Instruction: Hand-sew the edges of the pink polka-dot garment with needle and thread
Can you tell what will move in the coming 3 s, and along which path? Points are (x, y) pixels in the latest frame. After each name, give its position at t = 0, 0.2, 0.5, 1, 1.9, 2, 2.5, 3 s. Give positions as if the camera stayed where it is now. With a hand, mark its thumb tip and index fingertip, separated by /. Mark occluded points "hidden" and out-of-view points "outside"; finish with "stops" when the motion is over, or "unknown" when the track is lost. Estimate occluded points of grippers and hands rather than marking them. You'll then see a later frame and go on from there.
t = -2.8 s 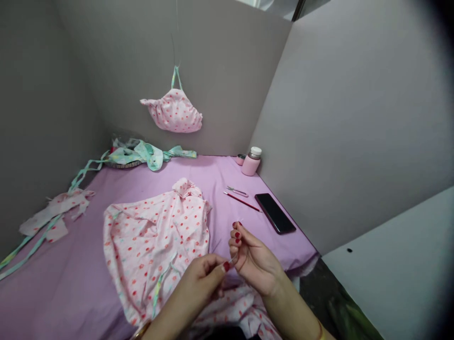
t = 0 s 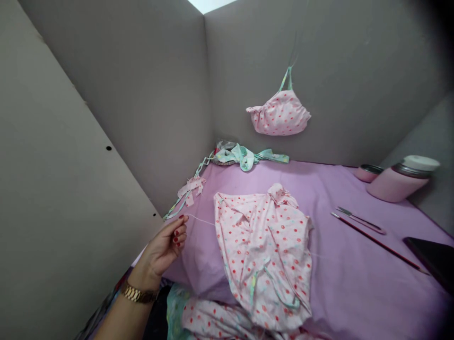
sewing needle with pale thread: hidden hidden (288, 265) (343, 257) (312, 279) (310, 281) (289, 293) (314, 303)
left hand: (186, 220)/(186, 222) (237, 243)/(235, 250) (283, 264)/(273, 281) (275, 276)/(266, 292) (278, 293)/(281, 288) (282, 300)/(283, 289) (279, 278)/(278, 289) (274, 300)/(276, 310)

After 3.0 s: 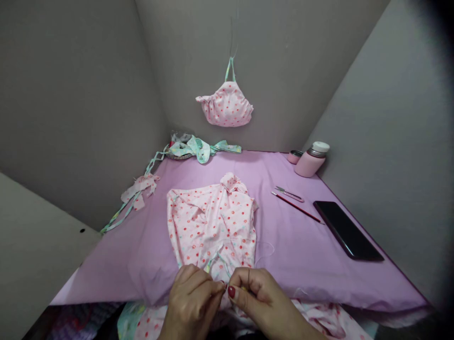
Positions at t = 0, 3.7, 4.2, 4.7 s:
sewing needle with pale thread: (249, 278) hidden hidden (231, 250)
mint green fabric strap: (212, 263) (212, 263) (222, 260) (219, 255)
right hand: (226, 290)/(235, 305) (366, 203)/(370, 205) (225, 264)/(223, 262) (231, 257)/(231, 263)

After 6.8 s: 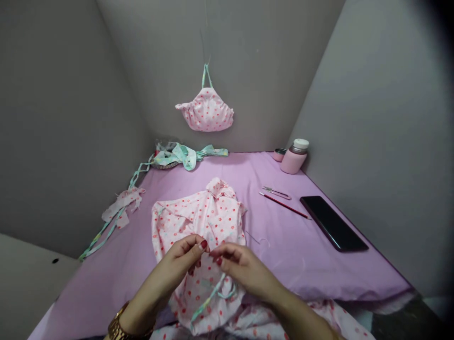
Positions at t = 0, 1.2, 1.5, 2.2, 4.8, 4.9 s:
mint green fabric strap: (215, 291) (228, 261) (224, 262) (211, 266) (208, 271) (208, 267)
pink thread snips: (277, 193) (277, 193) (277, 193) (279, 187) (283, 221) (283, 221)
left hand: (209, 243)/(207, 252) (232, 265)/(227, 277) unknown
right hand: (219, 260)/(213, 258) (243, 207)/(243, 210) (257, 193)/(254, 191) (279, 190)/(279, 191) (373, 307)/(372, 300) (327, 299)/(318, 286)

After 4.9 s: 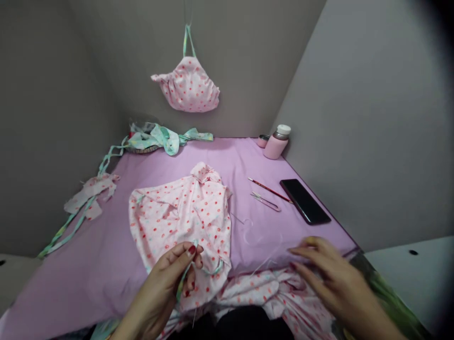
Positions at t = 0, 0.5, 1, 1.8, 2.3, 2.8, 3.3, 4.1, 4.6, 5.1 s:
mint green fabric strap: (194, 252) (190, 268) (202, 273) (205, 271) (205, 272) (207, 273) (206, 275) (207, 277) (208, 279) (208, 274)
left hand: (198, 250)/(200, 260) (188, 266)/(185, 276) (201, 272)/(209, 278) (202, 272)/(210, 278) (200, 271)/(206, 282) (208, 278)/(211, 275) (206, 277)/(211, 275) (202, 282)/(207, 280) (195, 300)/(205, 285) (201, 289)/(207, 279)
right hand: (300, 266)/(292, 256) (200, 268)/(199, 273) (206, 274)/(210, 285) (212, 269)/(211, 275) (211, 270)/(207, 277) (211, 271)/(208, 278) (211, 273)/(207, 280) (212, 275)/(209, 283) (218, 273)/(214, 283) (218, 272)/(207, 270)

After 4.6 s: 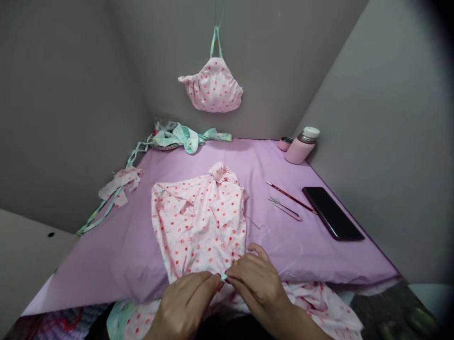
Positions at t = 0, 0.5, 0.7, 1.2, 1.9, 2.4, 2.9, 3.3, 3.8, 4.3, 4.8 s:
left hand: (212, 295)/(220, 283) (217, 286)/(221, 276) (219, 281)/(222, 277) (209, 279)/(220, 275) (211, 279)/(221, 277) (216, 281)/(227, 277) (217, 279)/(226, 281) (218, 282)/(226, 282) (220, 282)/(224, 276) (216, 285)/(222, 279) (217, 279)/(220, 284)
right hand: (233, 273)/(228, 282) (233, 272)/(223, 268) (233, 271)/(224, 276) (233, 270)/(226, 275) (230, 272)/(224, 278) (230, 272)/(222, 275) (228, 275)/(218, 279) (229, 276)/(218, 276) (229, 275)/(223, 286) (229, 276)/(227, 287) (253, 222)/(252, 224)

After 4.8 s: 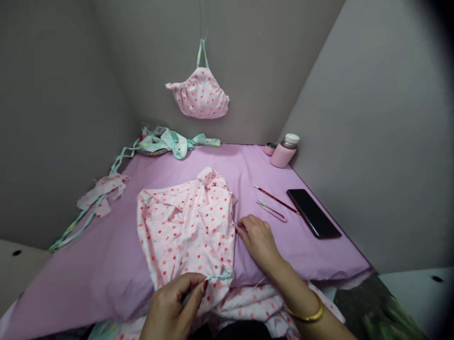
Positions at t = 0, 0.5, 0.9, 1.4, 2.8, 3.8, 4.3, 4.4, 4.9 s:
sewing needle with pale thread: (238, 227) (210, 274) stops
right hand: (241, 226)/(240, 228) (221, 280)/(215, 287) (222, 286)/(210, 291) (222, 287)/(211, 292) (218, 288)/(200, 275) (219, 285)/(207, 270) (221, 287)/(204, 284) (221, 286)/(204, 284) (219, 288)/(201, 280)

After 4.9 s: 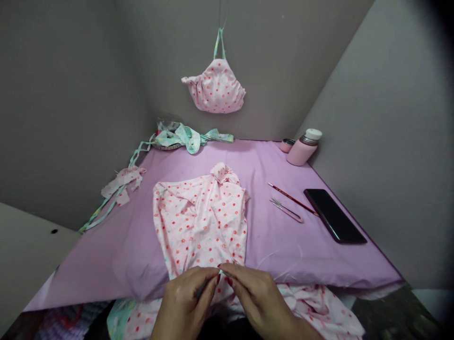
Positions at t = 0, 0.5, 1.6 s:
mint green fabric strap: (221, 272) (219, 271) (225, 282)
left hand: (213, 279)/(224, 277) (213, 278)/(221, 275) (218, 287)/(227, 292)
right hand: (233, 282)/(215, 273) (233, 281)/(221, 258) (224, 268)/(226, 280)

